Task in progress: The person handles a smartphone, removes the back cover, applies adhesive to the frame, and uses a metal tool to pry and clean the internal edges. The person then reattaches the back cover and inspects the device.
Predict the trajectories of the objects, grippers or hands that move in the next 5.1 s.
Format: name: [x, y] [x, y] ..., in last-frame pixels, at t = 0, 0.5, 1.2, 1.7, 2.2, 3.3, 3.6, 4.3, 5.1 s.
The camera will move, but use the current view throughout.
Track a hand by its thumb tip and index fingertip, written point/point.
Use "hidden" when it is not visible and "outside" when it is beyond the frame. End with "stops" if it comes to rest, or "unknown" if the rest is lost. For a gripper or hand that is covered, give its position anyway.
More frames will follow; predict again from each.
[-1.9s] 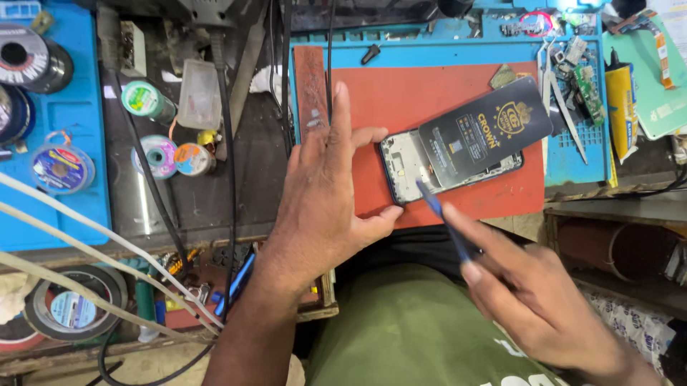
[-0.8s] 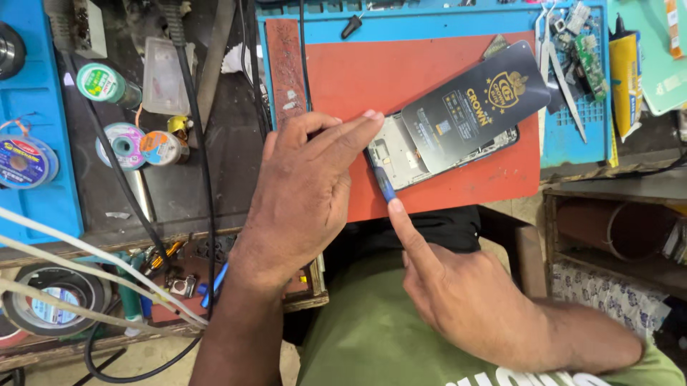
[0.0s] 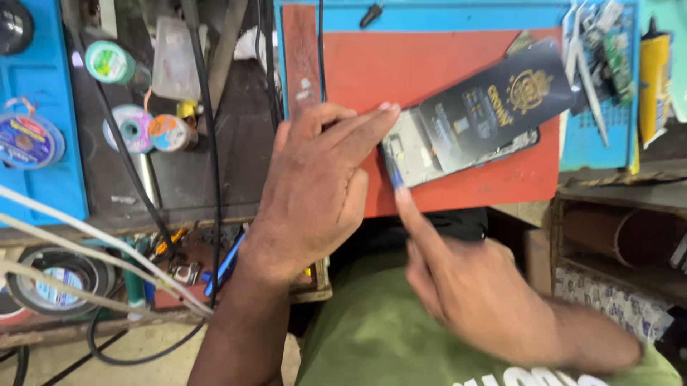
blue cleaning brush: [397, 181] [395, 172] [404, 185] [422, 220] [418, 215] [417, 215] [422, 214] [412, 192] [413, 196]
left hand: [353, 171]/[391, 104] [354, 174]/[387, 106] [368, 189]/[377, 80] [393, 194]/[337, 52] [395, 194]/[337, 53] [382, 148]/[391, 124] stops
right hand: [413, 263]/[411, 189] [416, 261]/[416, 188] [419, 251]/[411, 178] [426, 235]/[407, 172] [426, 229]/[404, 167] [435, 254]/[425, 199] [428, 240]/[412, 182] [428, 253]/[419, 199] [448, 260]/[442, 204]

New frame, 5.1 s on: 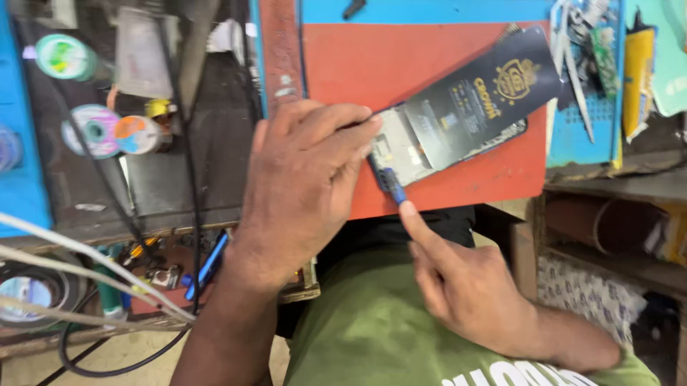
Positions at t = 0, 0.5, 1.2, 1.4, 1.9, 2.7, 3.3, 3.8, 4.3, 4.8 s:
blue cleaning brush: [398, 195] [405, 197] [469, 176] [496, 163] [574, 182] [579, 119] [509, 57] [479, 78] [559, 35] [559, 41]
black phone screen panel with gold Crown logo: [482, 101] [482, 101] [482, 101] [482, 101] [489, 105] [416, 168] [407, 185] [424, 197] [424, 196] [415, 196]
smartphone body with blue frame: [445, 137] [449, 135] [451, 137] [451, 139] [486, 119] stops
left hand: [366, 150]/[374, 124] [365, 151]/[377, 123] [369, 151]/[377, 128] [369, 154]/[378, 128] [477, 173]/[467, 83] [463, 191]/[416, 89] [457, 199]/[413, 108] [475, 205]/[425, 111] [470, 206]/[423, 110] [476, 207]/[425, 112]
right hand: [434, 259]/[427, 203] [446, 259]/[436, 196] [488, 230]/[492, 181] [501, 220]/[509, 171] [560, 203]/[586, 156] [600, 137]/[595, 97] [510, 100]/[462, 76] [494, 102]/[448, 80] [529, 75]/[492, 53] [570, 77]/[524, 58]

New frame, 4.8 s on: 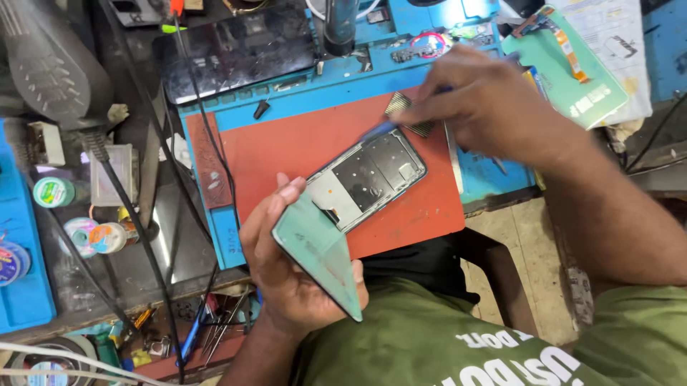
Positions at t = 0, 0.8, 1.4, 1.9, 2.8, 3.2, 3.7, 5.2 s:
blue cleaning brush: [432, 99] [413, 152] [418, 160] [410, 148] [442, 208] [443, 208] [409, 171] [499, 90]
black phone screen panel with gold Crown logo: [318, 254] [321, 259] [324, 261] [328, 261] [320, 261] [317, 260] [320, 262] [381, 190]
smartphone body with blue frame: [357, 183] [357, 183] [357, 183] [357, 183] [357, 183] [357, 183] [357, 183] [391, 202]
left hand: [366, 258]/[278, 199] [364, 265]/[279, 202] [367, 261]/[278, 200] [367, 263]/[280, 202] [362, 261]/[281, 205] [360, 264]/[278, 206] [360, 265]/[280, 207] [395, 243]/[328, 163]
right hand: [455, 123]/[404, 118] [459, 211]/[432, 160] [442, 213]/[419, 151] [442, 201]/[424, 149] [452, 220]/[439, 181] [443, 221]/[430, 179] [418, 186]/[397, 145] [387, 224]/[384, 167]

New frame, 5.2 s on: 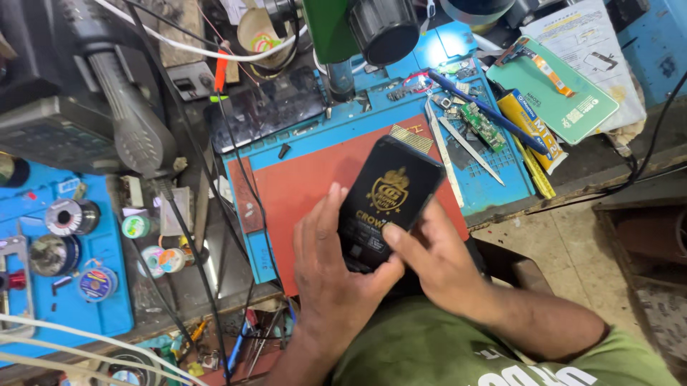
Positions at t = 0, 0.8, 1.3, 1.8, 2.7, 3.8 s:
black phone screen panel with gold Crown logo: [386, 207] [337, 238] [326, 208] [331, 211] [342, 211] [332, 210]
smartphone body with blue frame: [390, 214] [337, 238] [326, 208] [330, 209] [340, 209] [330, 209]
left hand: [399, 252]/[328, 185] [258, 230]/[309, 170] [270, 205]/[339, 163] [276, 207]/[346, 186] [287, 201]/[353, 184] [281, 205]/[343, 189]
right hand: [392, 236]/[388, 187] [382, 306]/[366, 213] [398, 277]/[399, 186] outside [377, 193]/[371, 165] [377, 299]/[365, 258]

